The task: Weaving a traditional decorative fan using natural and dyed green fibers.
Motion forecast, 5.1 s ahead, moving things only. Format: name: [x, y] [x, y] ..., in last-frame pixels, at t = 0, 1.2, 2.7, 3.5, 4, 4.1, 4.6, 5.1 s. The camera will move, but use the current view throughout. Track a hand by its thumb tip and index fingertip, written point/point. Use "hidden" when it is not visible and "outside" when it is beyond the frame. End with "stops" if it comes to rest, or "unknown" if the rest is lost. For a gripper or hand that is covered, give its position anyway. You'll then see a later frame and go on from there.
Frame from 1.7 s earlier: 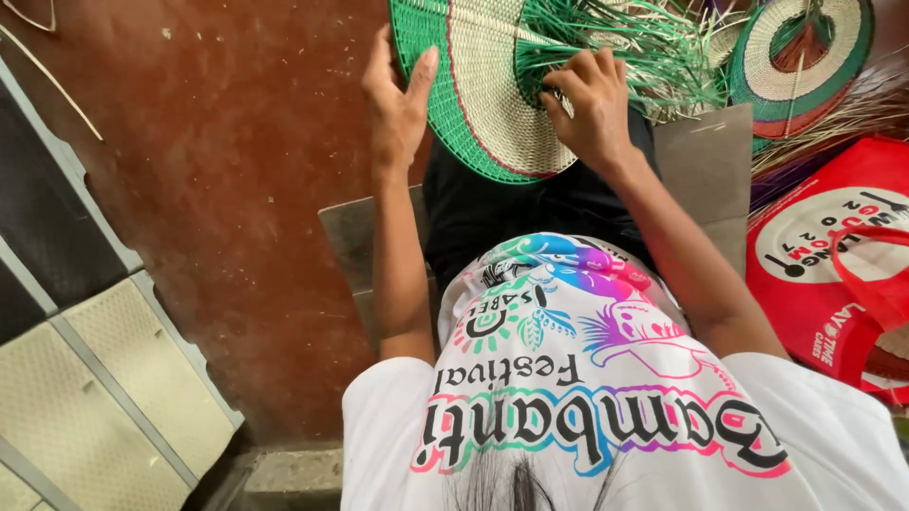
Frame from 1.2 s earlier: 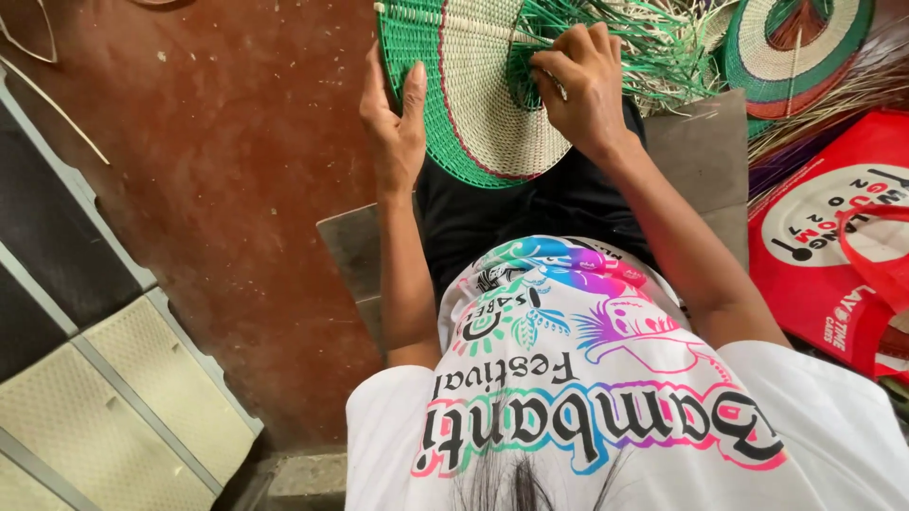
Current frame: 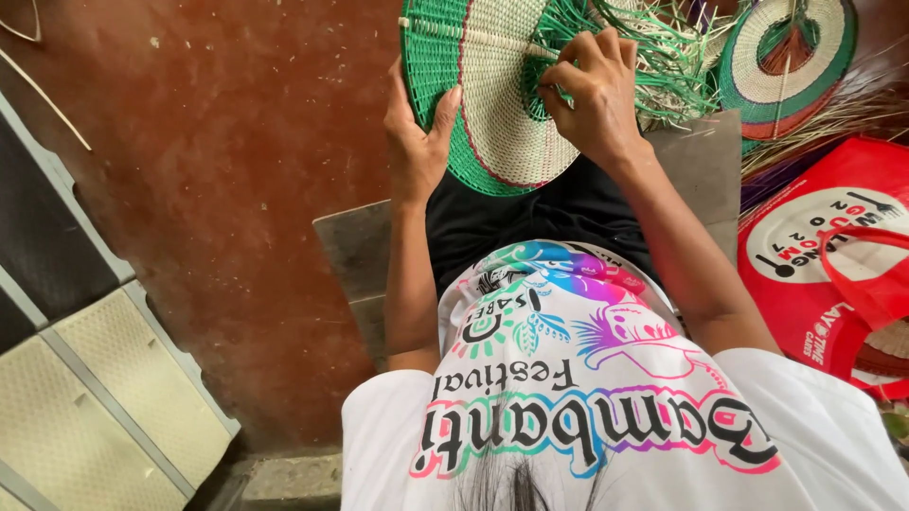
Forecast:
left hand: [459, 92]/[424, 49] [445, 86]/[412, 48] [461, 81]/[428, 41] [428, 94]/[403, 68] [445, 83]/[418, 51] [447, 84]/[422, 52] [442, 89]/[408, 60] [447, 88]/[418, 59]
right hand: [542, 85]/[546, 84] [588, 85]/[582, 87] [629, 58]/[629, 61] outside [562, 99]/[565, 91] [537, 109]/[543, 97] [736, 15]/[738, 8] [613, 88]/[601, 86]

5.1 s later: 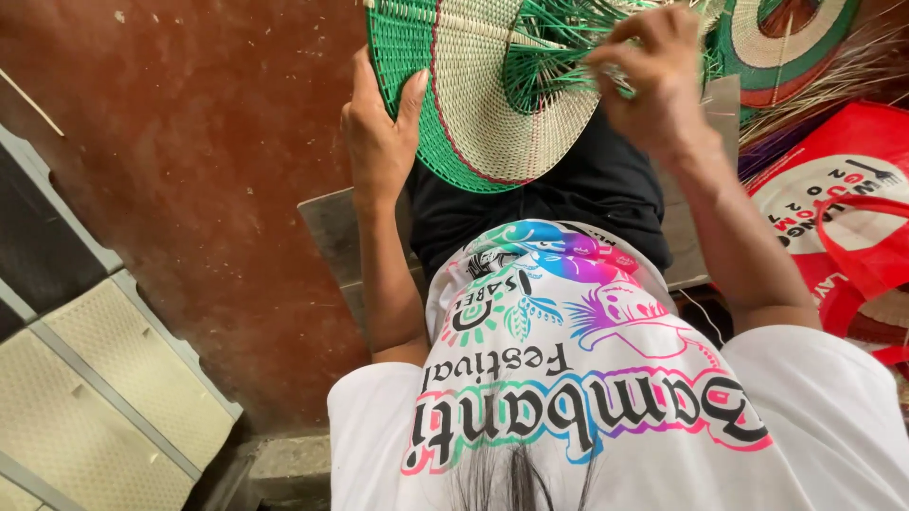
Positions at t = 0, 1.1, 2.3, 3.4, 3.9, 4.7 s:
large green and cream woven fan: [511, 38] [496, 46] [506, 50] [501, 33] [487, 17] [468, 71]
left hand: [425, 75]/[392, 44] [410, 80]/[375, 54] [418, 85]/[379, 53] [427, 64]/[387, 17] [420, 40]/outside [445, 116]/[448, 119]
right hand: [601, 67]/[588, 65] [607, 58]/[605, 30] [584, 47]/[584, 54] [518, 110]/[518, 93] [474, 211]/[468, 151] unknown

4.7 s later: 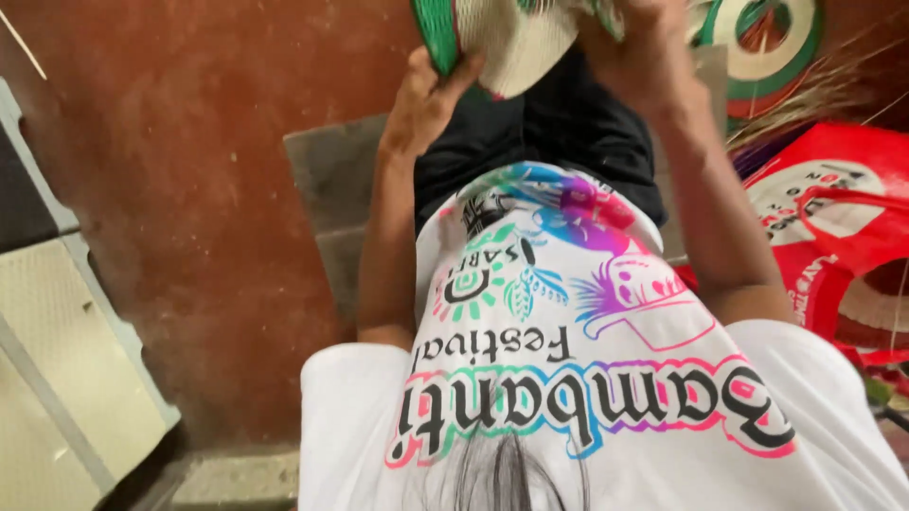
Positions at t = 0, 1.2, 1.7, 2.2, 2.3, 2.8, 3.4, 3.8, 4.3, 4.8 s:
large green and cream woven fan: [511, 14] outside outside outside outside outside outside outside outside outside
left hand: [480, 58]/[481, 66] [486, 72]/[477, 82] [547, 70]/[517, 75] [527, 92]/[497, 92] [524, 90]/[497, 93] [504, 92]/[488, 108] [495, 67]/[484, 87] [515, 104]/[487, 123] [534, 112]/[499, 122] [549, 101]/[510, 117]

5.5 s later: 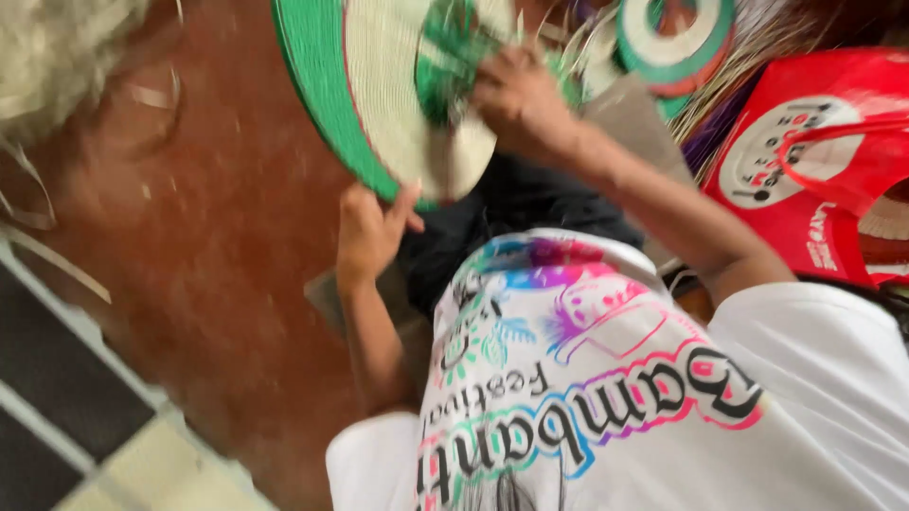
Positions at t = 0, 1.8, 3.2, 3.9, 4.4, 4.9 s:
large green and cream woven fan: [415, 50] [396, 111] [372, 73] [409, 38] [393, 53] [349, 68]
left hand: [416, 184]/[408, 192] [382, 187]/[372, 190] [381, 192]/[375, 190] [399, 185]/[366, 158] [393, 190]/[360, 185] [387, 171]/[372, 158]

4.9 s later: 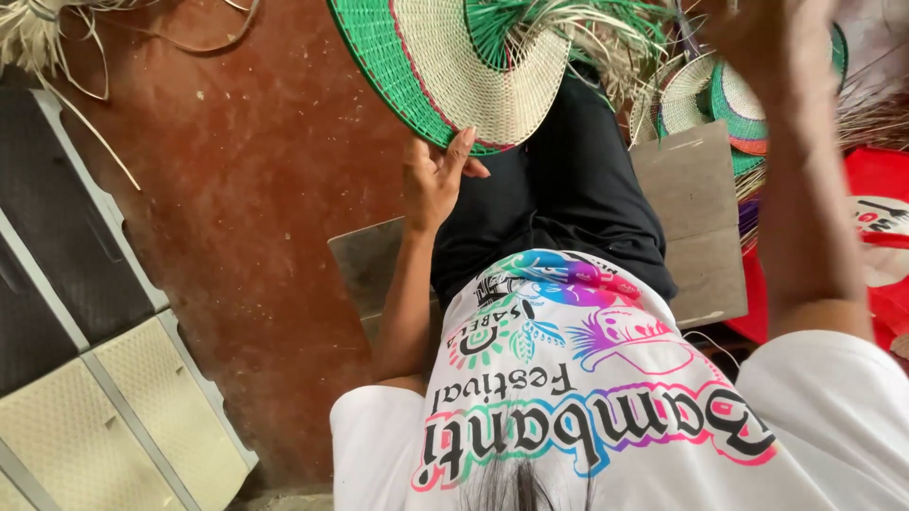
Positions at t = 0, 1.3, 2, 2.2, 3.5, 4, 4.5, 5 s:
large green and cream woven fan: [466, 21] [539, 109] [539, 114] [542, 112] [536, 115] [538, 113] [536, 107] [537, 104]
left hand: [468, 137]/[456, 120] [460, 132]/[460, 119] [458, 141]/[455, 116] [461, 141]/[457, 114] [455, 140]/[453, 117] [457, 139]/[455, 114] [454, 133]/[453, 112] [438, 95]/[434, 72]
right hand: outside [564, 94]/[562, 70] [569, 91]/[565, 82] [560, 99]/[564, 91] [550, 96]/[554, 95] [544, 101]/[553, 101] [568, 87]/[568, 95] [570, 78]/[573, 83]

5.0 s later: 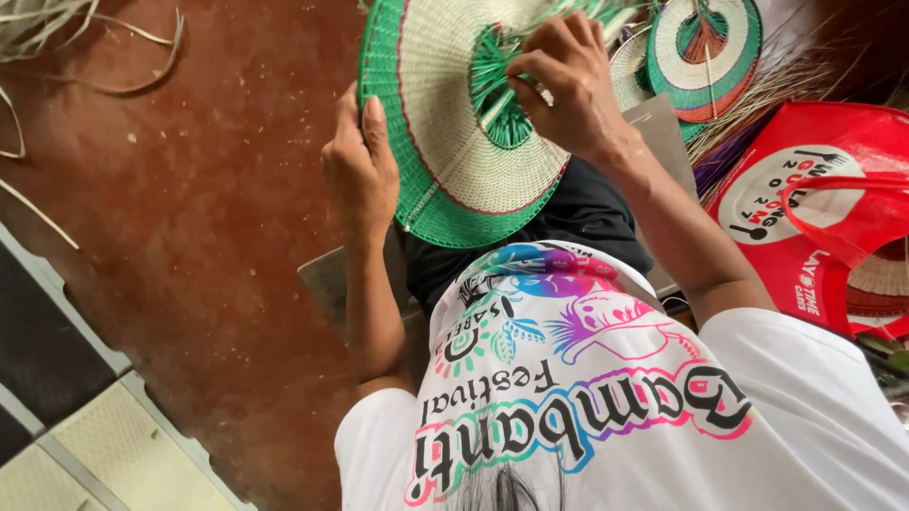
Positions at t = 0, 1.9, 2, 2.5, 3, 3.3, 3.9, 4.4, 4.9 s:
left hand: [375, 107]/[369, 84] [368, 132]/[351, 112] [371, 127]/[357, 107] [389, 117]/[376, 90] [402, 117]/[386, 86] stops
right hand: [509, 72]/[512, 77] outside [642, 2]/outside [504, 120]/[504, 111] [504, 110]/[512, 110] [492, 117]/[508, 111] [489, 125]/[505, 122] [489, 132]/[500, 126] [516, 103]/[529, 105]

